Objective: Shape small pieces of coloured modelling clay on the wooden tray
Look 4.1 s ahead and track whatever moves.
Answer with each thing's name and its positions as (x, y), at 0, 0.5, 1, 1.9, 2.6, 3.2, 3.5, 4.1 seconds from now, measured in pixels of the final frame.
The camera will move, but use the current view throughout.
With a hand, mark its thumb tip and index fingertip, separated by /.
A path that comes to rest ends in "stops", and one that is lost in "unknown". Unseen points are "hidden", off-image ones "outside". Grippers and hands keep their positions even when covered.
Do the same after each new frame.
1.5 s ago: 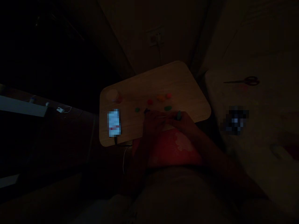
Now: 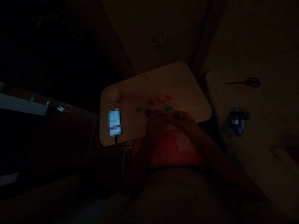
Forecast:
small green clay piece: (167, 117) (168, 118) (169, 120) (168, 118) (167, 118) (165, 121) stops
teal sculpting tool: (180, 116) (180, 114) (179, 110) (174, 118) (173, 117) (177, 112) stops
left hand: (170, 122)/(170, 119) (170, 120)/(170, 117) (169, 126)/(170, 123) (175, 137)/(177, 126) (175, 137)/(176, 126) (164, 123)/(167, 118) (160, 125)/(165, 118) (167, 126)/(165, 119)
right hand: (167, 118)/(170, 121) (172, 114)/(175, 119) (181, 114)/(175, 111) (176, 119)/(171, 120) (177, 120)/(170, 120) (182, 113)/(176, 112) stops

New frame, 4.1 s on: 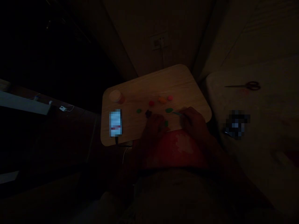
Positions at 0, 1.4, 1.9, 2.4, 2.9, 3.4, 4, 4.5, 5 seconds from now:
teal sculpting tool: (179, 114) (170, 125) (169, 125) (170, 125) (175, 117) (172, 120) (169, 117) stops
left hand: (167, 128)/(165, 120) (164, 132)/(169, 126) (165, 130)/(170, 126) (162, 134)/(169, 126) (160, 127)/(167, 120) (168, 123)/(167, 114) (163, 127)/(168, 122) stops
right hand: (183, 116)/(177, 115) (174, 130)/(170, 128) (174, 130)/(168, 129) (175, 127)/(171, 123) (181, 119)/(177, 116) (175, 118)/(175, 119) (170, 117)/(170, 117) (170, 116)/(169, 114) (170, 116)/(169, 115)

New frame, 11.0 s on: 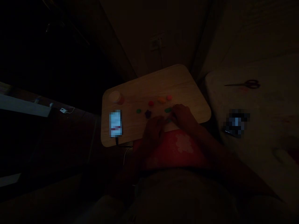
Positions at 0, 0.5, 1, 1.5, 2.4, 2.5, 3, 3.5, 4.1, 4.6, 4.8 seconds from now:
teal sculpting tool: (169, 116) (169, 117) (181, 115) (184, 126) (179, 124) (178, 125) (178, 126) (177, 127) (177, 127) (175, 127) (177, 120)
left hand: (161, 129)/(168, 121) (162, 128)/(168, 121) (169, 121)/(168, 117) (166, 125)/(166, 121) (169, 121)/(168, 122) (168, 120)/(167, 122) (168, 120)/(166, 120) (167, 119)/(165, 119) (167, 120)/(166, 121) (165, 118)/(164, 121) (165, 118)/(164, 118)
right hand: (170, 115)/(171, 115) (170, 116)/(170, 115) (179, 112)/(181, 114) (171, 126)/(172, 119) (170, 120)/(169, 121) (169, 120)/(168, 121) (169, 121)/(169, 120) (169, 120)/(169, 120) (169, 120)/(168, 120) (169, 121)/(167, 120) (169, 119)/(170, 119)

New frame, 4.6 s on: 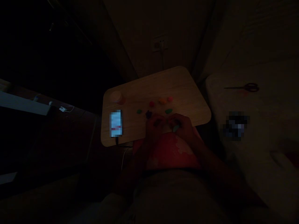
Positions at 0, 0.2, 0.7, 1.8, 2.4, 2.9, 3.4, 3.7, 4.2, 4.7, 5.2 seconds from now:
teal sculpting tool: (176, 128) (177, 121) (177, 124) (175, 126) (174, 125) (175, 125) (175, 123) (176, 122) (175, 124) (176, 122) (178, 113)
left hand: (166, 119)/(165, 122) (166, 119)/(164, 119) (166, 119)/(164, 121) (165, 119)/(164, 122) (166, 119)/(163, 121) (166, 118)/(163, 121) (167, 119)/(163, 120) (168, 119)/(164, 120) (167, 118)/(164, 120) (166, 117)/(164, 121) (160, 117)/(160, 118)
right hand: (169, 122)/(168, 121) (170, 119)/(170, 119) (168, 121)/(169, 120) (167, 122)/(167, 121) (168, 122)/(168, 120) (168, 122)/(168, 121) (168, 121)/(168, 120) (169, 120)/(169, 120) (168, 121)/(169, 121) (171, 121)/(170, 121) (175, 117)/(178, 115)

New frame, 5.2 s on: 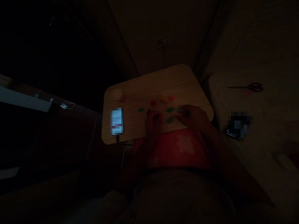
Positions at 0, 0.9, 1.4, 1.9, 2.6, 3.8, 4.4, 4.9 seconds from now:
teal sculpting tool: (179, 112) (173, 113) stops
left hand: (161, 116)/(161, 117) (165, 124)/(166, 124) (165, 124)/(167, 125) (165, 124)/(167, 125) (165, 124)/(168, 126) (165, 124)/(167, 125) (165, 124)/(167, 125) (166, 123)/(165, 121)
right hand: (176, 116)/(179, 114) (173, 115)/(168, 117) (174, 115)/(170, 118) (175, 115)/(171, 118) (176, 115)/(172, 118) (175, 115)/(171, 117) stops

